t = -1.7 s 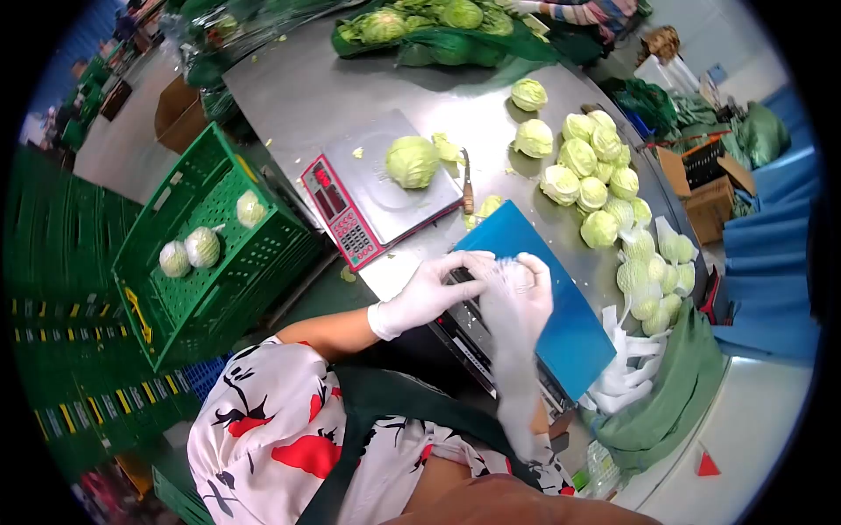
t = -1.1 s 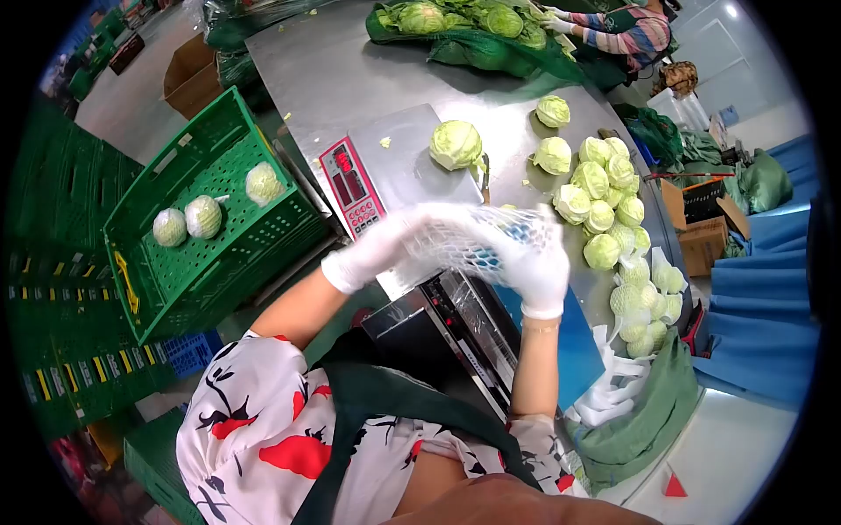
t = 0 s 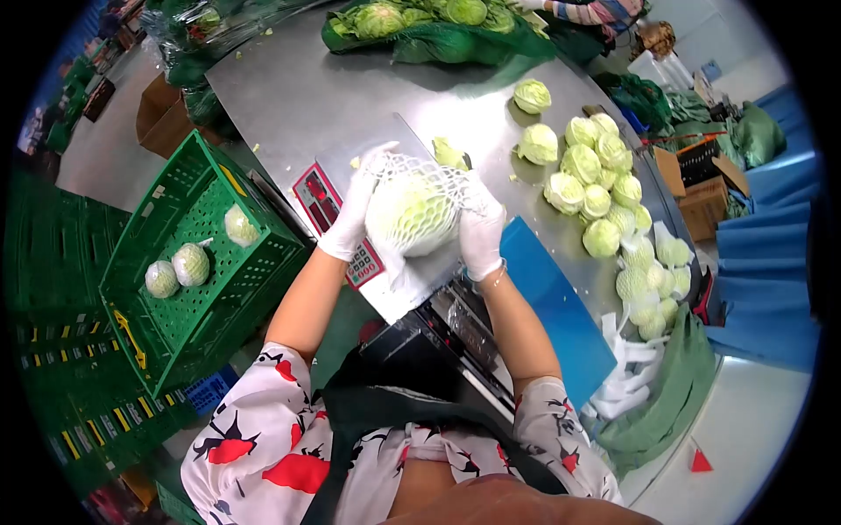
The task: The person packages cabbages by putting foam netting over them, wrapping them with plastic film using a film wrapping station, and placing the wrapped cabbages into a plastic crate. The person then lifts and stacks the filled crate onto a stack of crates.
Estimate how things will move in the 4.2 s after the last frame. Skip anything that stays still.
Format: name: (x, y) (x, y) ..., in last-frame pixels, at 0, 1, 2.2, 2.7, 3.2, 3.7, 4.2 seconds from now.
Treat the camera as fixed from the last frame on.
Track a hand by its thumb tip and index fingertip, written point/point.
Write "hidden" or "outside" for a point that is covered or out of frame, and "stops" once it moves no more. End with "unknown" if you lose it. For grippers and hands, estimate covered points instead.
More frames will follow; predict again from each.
pale green cabbage: (413, 210) (558, 344) (557, 339) (488, 407) (439, 405) (411, 418) (421, 431)
white foam net sleeve: (414, 203) (534, 314) (539, 311) (469, 396) (428, 396) (402, 416) (418, 428)
clear plastic film: hidden (516, 369) (552, 351) (506, 413) (453, 406) (424, 422) (429, 439)
left hand: (388, 168)/(403, 156) (569, 317)/(571, 300) (531, 349)/(576, 292) (490, 427)/(503, 389) (422, 410)/(431, 401) (400, 413)/(394, 412) (477, 400)/(493, 385)
right hand: (462, 185)/(452, 173) (557, 348)/(585, 344) (556, 373)/(596, 327) (514, 435)/(505, 419) (470, 438)/(460, 431) (429, 442)/(427, 442) (441, 414)/(433, 402)

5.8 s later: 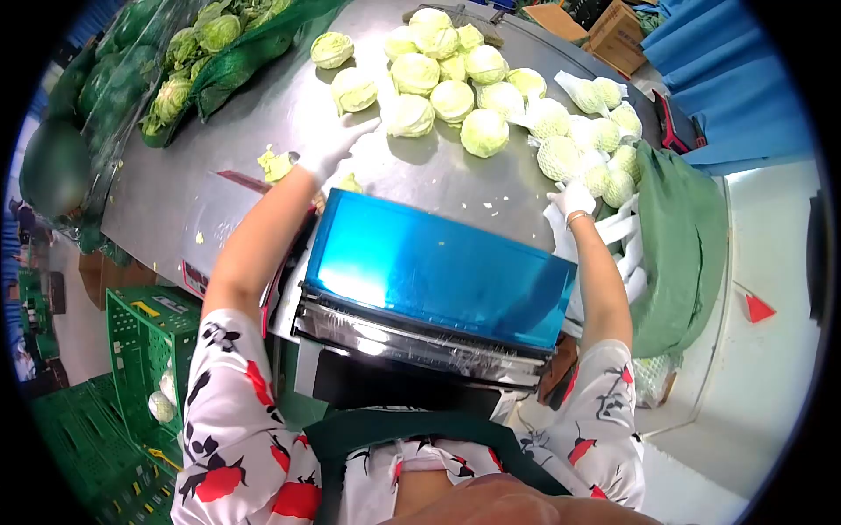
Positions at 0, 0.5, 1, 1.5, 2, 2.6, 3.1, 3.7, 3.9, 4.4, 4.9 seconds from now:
pale green cabbage: (409, 115) (395, 114) (222, 219) (210, 241) (210, 241) (224, 234) (257, 315) (416, 304) (441, 303) (443, 312) (443, 312)
white foam net sleeve: (565, 220) (631, 174) (597, 248) (295, 416) (231, 363) (219, 234) (250, 306) (420, 285) (455, 283) (459, 296) (459, 296)
clear plastic film: hidden hidden hidden hidden hidden hidden hidden (392, 355) (392, 355) (391, 361) (392, 445)
left hand: (383, 121)/(361, 115) (403, 103)/(383, 98) (242, 231)/(189, 199) (246, 351)/(244, 329) (240, 356)/(261, 338) (187, 250)/(198, 244) (240, 283)/(263, 265) (416, 276)/(451, 264) (410, 256)/(414, 216) (323, 320)/(304, 288) (321, 445)/(332, 443)
right hand: (551, 191)/(565, 190) (675, 179)/(686, 173) (557, 197)/(540, 190) (259, 305)/(264, 298) (225, 308)/(220, 315) (253, 192)/(258, 198) (252, 253)/(254, 262) (442, 292)/(456, 262) (468, 304)/(473, 281) (500, 362)/(535, 356) (498, 484)/(492, 474)

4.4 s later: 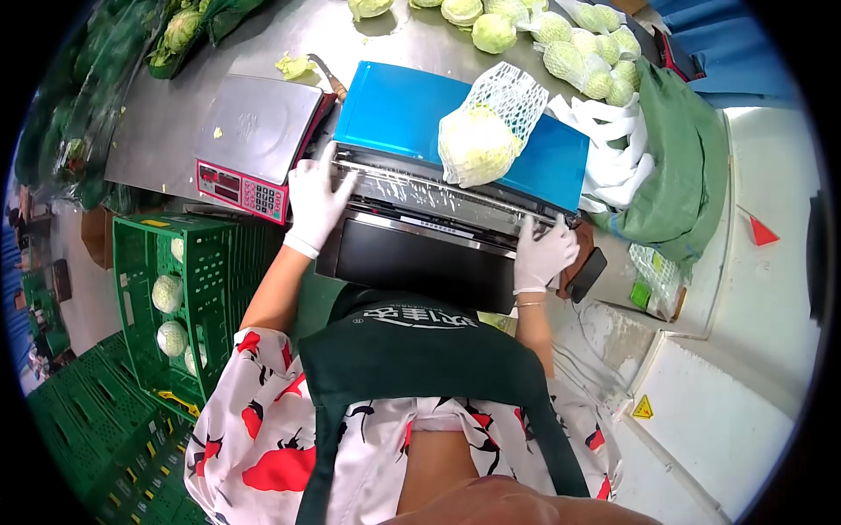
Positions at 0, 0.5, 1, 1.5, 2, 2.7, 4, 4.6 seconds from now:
pale green cabbage: (476, 144) (476, 144) (475, 127) (440, 290) (422, 275) (438, 315) (183, 303) (183, 303)
white foam net sleeve: (490, 126) (490, 126) (477, 118) (438, 287) (422, 275) (437, 315) (183, 303) (183, 303)
clear plastic film: (427, 194) (442, 255) (473, 136) (416, 258) (415, 274) (409, 318) hidden hidden
left hand: (353, 171)/(336, 136) (358, 273)/(370, 272) (463, 155)/(473, 92) (413, 274)/(427, 271) (362, 281)/(372, 262) (410, 250)/(419, 241) (192, 144)/(179, 136) (301, 30)/(298, 36)
right hand: (529, 214)/(562, 210) (551, 325)/(544, 311) (479, 163)/(500, 109) (466, 285)/(447, 287) (480, 302)/(474, 305) (399, 298)/(389, 300) (374, 105)/(392, 63) (570, 103)/(575, 102)

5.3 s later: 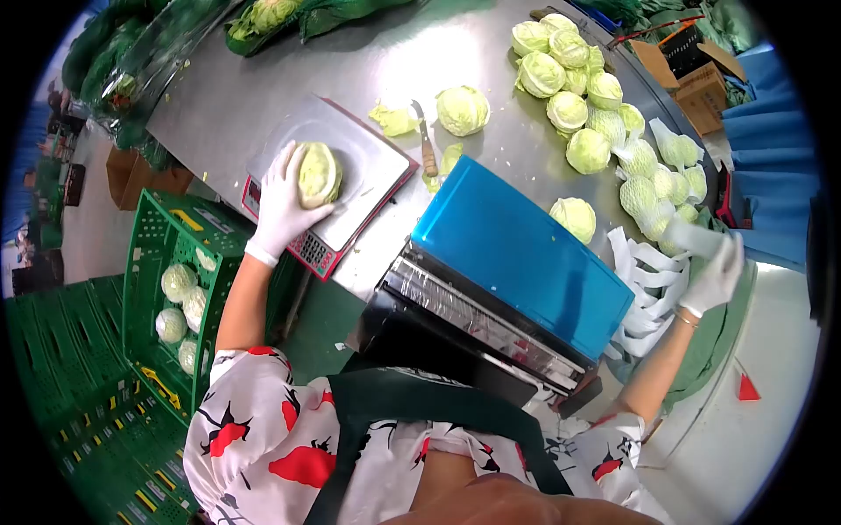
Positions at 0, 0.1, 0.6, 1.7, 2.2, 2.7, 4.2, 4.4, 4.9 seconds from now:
pale green cabbage: (314, 175) (313, 173) (301, 174) (301, 174) (356, 268) (547, 282) (553, 277) (539, 285) (453, 392)
white foam net sleeve: (691, 238) (705, 226) (504, 354) (332, 175) (381, 242) (545, 262) (547, 263) (533, 276) (451, 387)
clear plastic film: hidden hidden hidden hidden hidden hidden (552, 303) (536, 308) (458, 386)
left hand: (326, 202)/(302, 146) (322, 196)/(301, 148) (417, 321)/(430, 298) (250, 200)/(262, 187) (326, 224)/(354, 214) (554, 242)/(566, 246) (530, 319)/(562, 236) (534, 313)/(539, 250) (451, 385)/(457, 382)
right hand: (721, 247)/(734, 236) (739, 243)/(748, 230) (427, 287)/(436, 273) (338, 130)/(345, 138) (352, 189)/(347, 191) (577, 295)/(585, 267) (552, 322)/(594, 262) (553, 321)/(563, 282) (489, 399)/(464, 388)

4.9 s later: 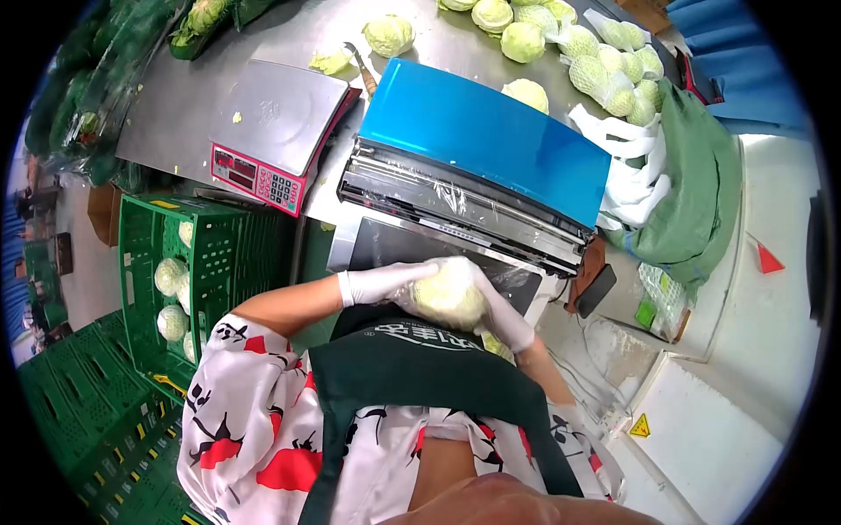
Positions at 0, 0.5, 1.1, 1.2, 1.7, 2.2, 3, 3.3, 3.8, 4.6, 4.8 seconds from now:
pale green cabbage: (447, 293) (444, 288) (451, 321) (452, 316) (211, 242) (160, 239) stops
white foam net sleeve: (447, 293) (444, 288) (455, 320) (457, 314) (212, 242) (160, 239) stops
pale green cabbage: (389, 35) (389, 35) (389, 35) (389, 35) (389, 35) (389, 35) (391, 25) (520, 132) (550, 141) (583, 168) (583, 168)
white foam net sleeve: hidden hidden hidden hidden hidden hidden (584, 114) (611, 117) (629, 258) (516, 250) (510, 222)
clear plastic film: (444, 273) (445, 291) (443, 322) (438, 323) (196, 250) hidden hidden hidden hidden hidden hidden
left hand: (433, 269)/(446, 275) (377, 271)/(387, 254) (436, 267)/(448, 241) (443, 248)/(450, 214) (167, 259)/(187, 232) (225, 122)/(215, 111) (395, 18)/(386, 17) (504, 159)/(536, 100) (569, 195)/(576, 127) (501, 209)/(520, 223) (500, 175)/(509, 171)
right hand: (480, 276)/(455, 279) (511, 308)/(500, 321) (440, 304)/(424, 288) (440, 292)/(428, 273) (477, 222)/(473, 204) (581, 142)/(576, 137) (585, 107)/(588, 97) (620, 91)/(625, 88) (561, 168)/(571, 150) (574, 270)/(567, 267) (572, 229)/(579, 245)

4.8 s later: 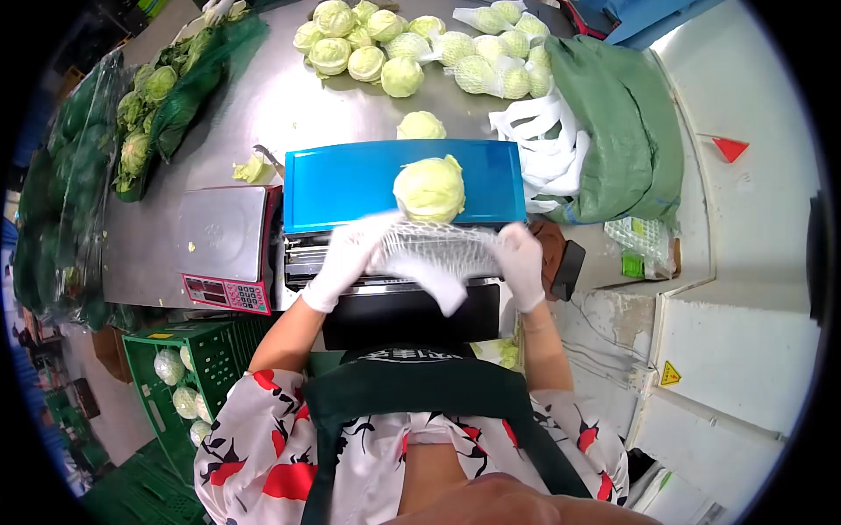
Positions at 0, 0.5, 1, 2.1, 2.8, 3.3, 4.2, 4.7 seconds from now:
pale green cabbage: (430, 190) (417, 200) (410, 186) (426, 185) (426, 185) (408, 233) (402, 325) (418, 352)
white foam net sleeve: (434, 255) (410, 196) (408, 189) (429, 180) (429, 180) (410, 234) (403, 325) (420, 351)
clear plastic film: hidden hidden (396, 241) (384, 258) (410, 172) (400, 236) (396, 330) (413, 353)
left hand: (387, 227)/(399, 217) (378, 153)/(410, 158) (393, 159)/(410, 150) (315, 257)/(292, 230) (380, 202)/(353, 127) (382, 228)/(391, 212) (348, 333)/(355, 319) (387, 371)/(384, 366)
right hand: (485, 238)/(500, 248) (456, 144)/(437, 167) (422, 179)/(434, 154) (471, 243)/(491, 229) (469, 208)/(477, 126) (424, 232)/(424, 211) (465, 331)/(463, 336) (405, 354)/(392, 347)

